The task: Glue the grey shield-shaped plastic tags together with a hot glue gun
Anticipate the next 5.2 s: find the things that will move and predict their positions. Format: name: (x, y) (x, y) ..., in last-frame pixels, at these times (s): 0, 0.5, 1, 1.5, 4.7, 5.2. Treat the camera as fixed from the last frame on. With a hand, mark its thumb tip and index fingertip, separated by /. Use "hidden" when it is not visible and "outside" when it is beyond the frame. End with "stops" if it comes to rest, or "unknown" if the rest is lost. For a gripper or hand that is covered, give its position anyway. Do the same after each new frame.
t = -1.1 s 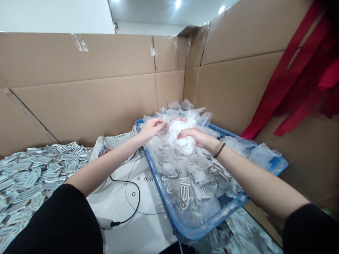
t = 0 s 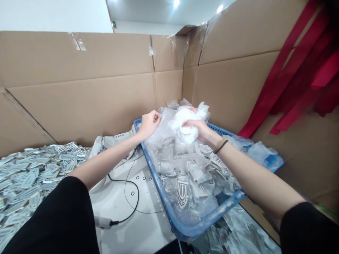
balled wad of clear plastic bags: (185, 125) (180, 132) (178, 134) (179, 136) (183, 132) (180, 130)
left hand: (161, 119)/(160, 121) (163, 117)/(162, 120) (164, 115)/(163, 120) (178, 124)/(177, 128) (174, 133)/(174, 136) (179, 135)/(174, 131)

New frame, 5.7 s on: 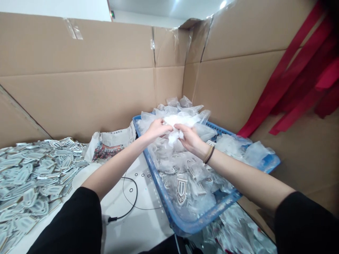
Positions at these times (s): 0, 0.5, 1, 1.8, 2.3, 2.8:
balled wad of clear plastic bags: (176, 128) (172, 132) (181, 125) (182, 118) (188, 117) (176, 116)
left hand: (172, 130)/(171, 126) (166, 121)/(160, 125) (180, 137)/(174, 131) (172, 124)/(169, 128) (182, 132)/(181, 132) (175, 124)/(170, 124)
right hand: (173, 126)/(179, 121) (171, 128)/(174, 127) (181, 123)/(185, 121) (177, 121)/(182, 117) (183, 124)/(188, 117) (180, 129)/(172, 124)

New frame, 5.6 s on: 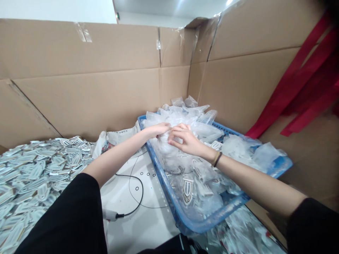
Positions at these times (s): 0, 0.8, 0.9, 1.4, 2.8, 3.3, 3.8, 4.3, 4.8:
balled wad of clear plastic bags: (169, 142) (169, 147) (170, 148) (178, 139) (191, 136) (194, 136) (191, 135) (189, 134) (189, 142)
right hand: (167, 141)/(170, 144) (167, 143)/(174, 144) (168, 142)/(176, 142) (179, 126)/(181, 130) (180, 131)/(176, 113) (185, 131)/(194, 102) (187, 125)/(180, 109) (183, 134)/(182, 127) (200, 129)/(198, 126)

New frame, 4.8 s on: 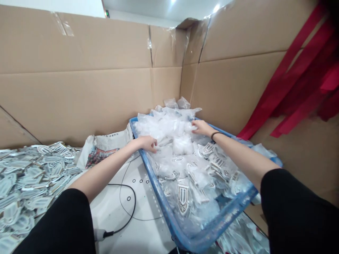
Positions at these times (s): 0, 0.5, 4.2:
left hand: (156, 153)/(156, 148) (158, 141)/(157, 143) unknown
right hand: (194, 131)/(192, 127) (180, 122)/(183, 114) (194, 119)/(197, 119)

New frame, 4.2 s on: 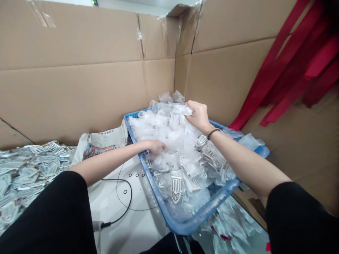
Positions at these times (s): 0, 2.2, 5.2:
small wad of clear plastic bags: (182, 110) (176, 119) (182, 126)
bunch of clear plastic bags: hidden (149, 123) (161, 106)
right hand: (186, 112)/(189, 112) (170, 120)/(176, 118) (176, 117)/(177, 116)

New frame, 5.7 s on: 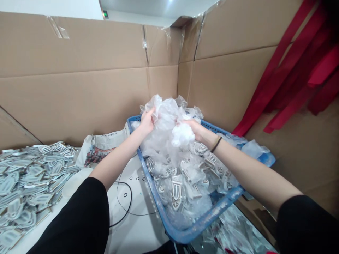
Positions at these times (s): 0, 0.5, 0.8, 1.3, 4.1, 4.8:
small wad of clear plastic bags: (182, 134) (190, 125) (190, 125) hidden hidden hidden
bunch of clear plastic bags: (164, 115) (154, 132) (153, 133) (176, 130) (188, 123) (185, 129)
left hand: (155, 106)/(155, 108) (137, 114)/(135, 115) (143, 110)/(144, 109) (170, 132)/(167, 124) (190, 119)/(192, 118) (173, 140)/(172, 138)
right hand: (175, 125)/(176, 125) (172, 144)/(164, 125) (160, 171)/(152, 152) (180, 124)/(181, 126) (190, 103)/(193, 115) (184, 110)/(191, 116)

